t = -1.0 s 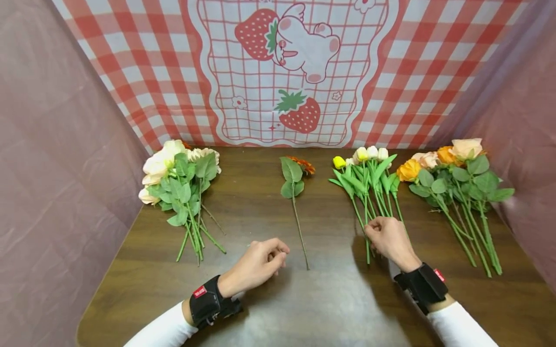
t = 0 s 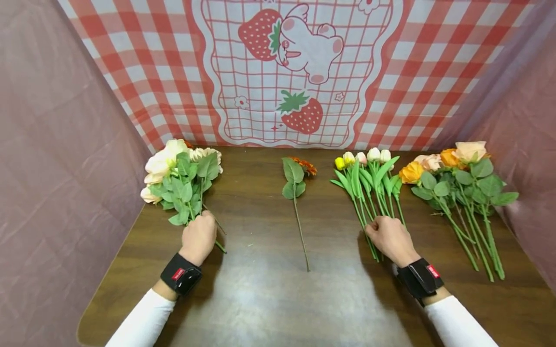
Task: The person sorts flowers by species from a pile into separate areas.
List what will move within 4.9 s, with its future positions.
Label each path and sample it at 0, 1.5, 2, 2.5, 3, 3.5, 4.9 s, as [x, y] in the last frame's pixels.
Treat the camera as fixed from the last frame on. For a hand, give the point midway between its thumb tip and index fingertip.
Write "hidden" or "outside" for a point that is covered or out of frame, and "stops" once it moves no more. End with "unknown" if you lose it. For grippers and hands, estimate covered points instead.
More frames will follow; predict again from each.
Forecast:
beige sunflower: [202, 187] [223, 184] [274, 191] [302, 203] [313, 200] [313, 201] [307, 206]
left hand: [215, 223] [228, 211] [279, 226] [308, 240] [304, 245] [276, 245] [199, 221]
right hand: [376, 230] [338, 254] [304, 254] [301, 259] [316, 246] [318, 240] [316, 237]

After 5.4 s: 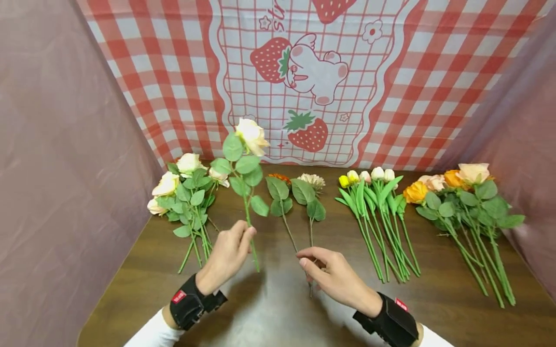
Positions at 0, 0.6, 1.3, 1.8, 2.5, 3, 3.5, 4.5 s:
peach rose with bud: [245, 188] [314, 204] [407, 190] [481, 202] [465, 214] stops
cream white rose: [193, 200] [193, 200] [193, 200] [193, 200] [197, 201] [196, 197] [248, 174] [384, 199]
left hand: [259, 233] [320, 254] [230, 240] [210, 247] [209, 242] [211, 234] [260, 237] [279, 249]
right hand: [303, 257] [316, 269] [416, 254] [496, 252] [492, 265] [440, 247] [332, 257] [390, 260]

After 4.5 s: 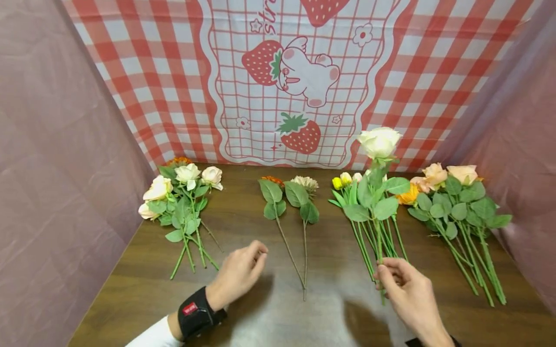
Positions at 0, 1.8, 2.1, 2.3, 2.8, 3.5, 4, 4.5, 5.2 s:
cream white rose: [376, 202] [475, 212] stops
white rose with bud: [191, 206] [191, 206] [194, 205] [195, 201] [202, 201] [207, 205] [206, 206] [208, 192] [315, 202]
left hand: [272, 253] [214, 234] [215, 237] [212, 232] [212, 231] [206, 233] [204, 240] [212, 225] [321, 259]
right hand: [382, 263] [490, 257] [493, 251] [491, 245] [448, 237] [423, 240] [421, 243] [402, 244] [314, 269]

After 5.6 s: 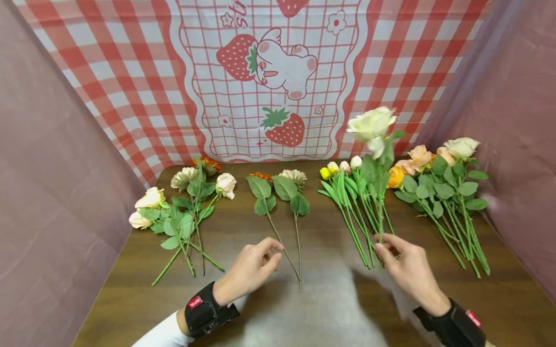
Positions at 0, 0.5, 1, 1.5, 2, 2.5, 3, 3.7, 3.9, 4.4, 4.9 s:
white rose with bud: [378, 178] [466, 178] [457, 181] [447, 183] stops
beige sunflower: [195, 209] [195, 209] [195, 209] [193, 209] [192, 205] [185, 193] [156, 175] [266, 165] [299, 174] [287, 202] [281, 209]
left hand: [286, 252] [225, 250] [206, 253] [204, 248] [199, 240] [192, 241] [174, 232] [269, 236] [289, 247] [293, 268] [257, 265]
right hand: [378, 240] [470, 217] unknown

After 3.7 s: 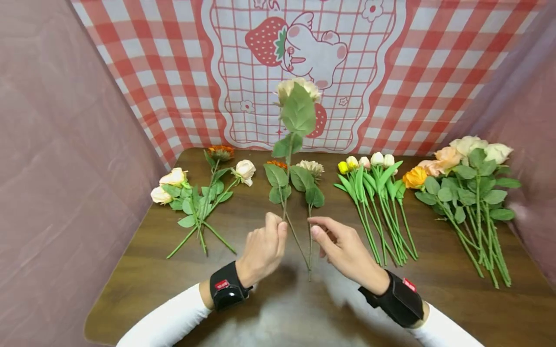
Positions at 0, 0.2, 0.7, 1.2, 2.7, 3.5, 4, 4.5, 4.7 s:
beige sunflower: [289, 154] [322, 166] [306, 193] [298, 200] stops
orange sunflower: [212, 184] [212, 184] [212, 184] [212, 184] [221, 165] [318, 176] [324, 193] [318, 197] [318, 197]
left hand: [286, 225] [306, 238] [307, 258] [272, 253] [224, 210] [311, 257] [295, 260] stops
right hand: [317, 225] [316, 220] [312, 236] [308, 241] [314, 240] [313, 242] [326, 241] [319, 246] [319, 246]

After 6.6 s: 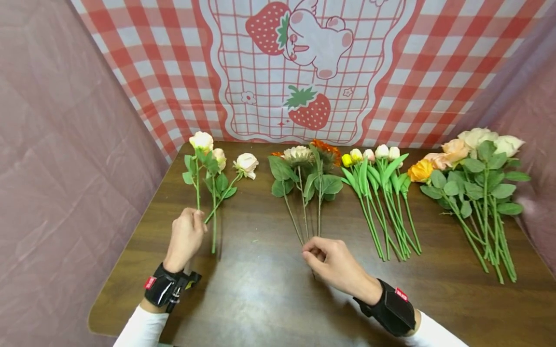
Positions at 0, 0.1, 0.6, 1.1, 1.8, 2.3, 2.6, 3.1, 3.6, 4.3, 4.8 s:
pale peach-yellow rose: [198, 181] [199, 179] [205, 173] [231, 170] [344, 187] [448, 171] [470, 187] [459, 195] [458, 196] stops
pale pink rose: [215, 193] [211, 188] [200, 179] [203, 201] stops
left hand: [207, 213] [207, 212] [218, 216] [240, 220] [319, 250] [306, 257] [303, 258] [300, 261] [300, 264] [299, 271] [253, 226]
right hand: [307, 255] [308, 255] [306, 257] [296, 254] [329, 233] [437, 218] [475, 225] [475, 238] [472, 239] [460, 232] [382, 249]

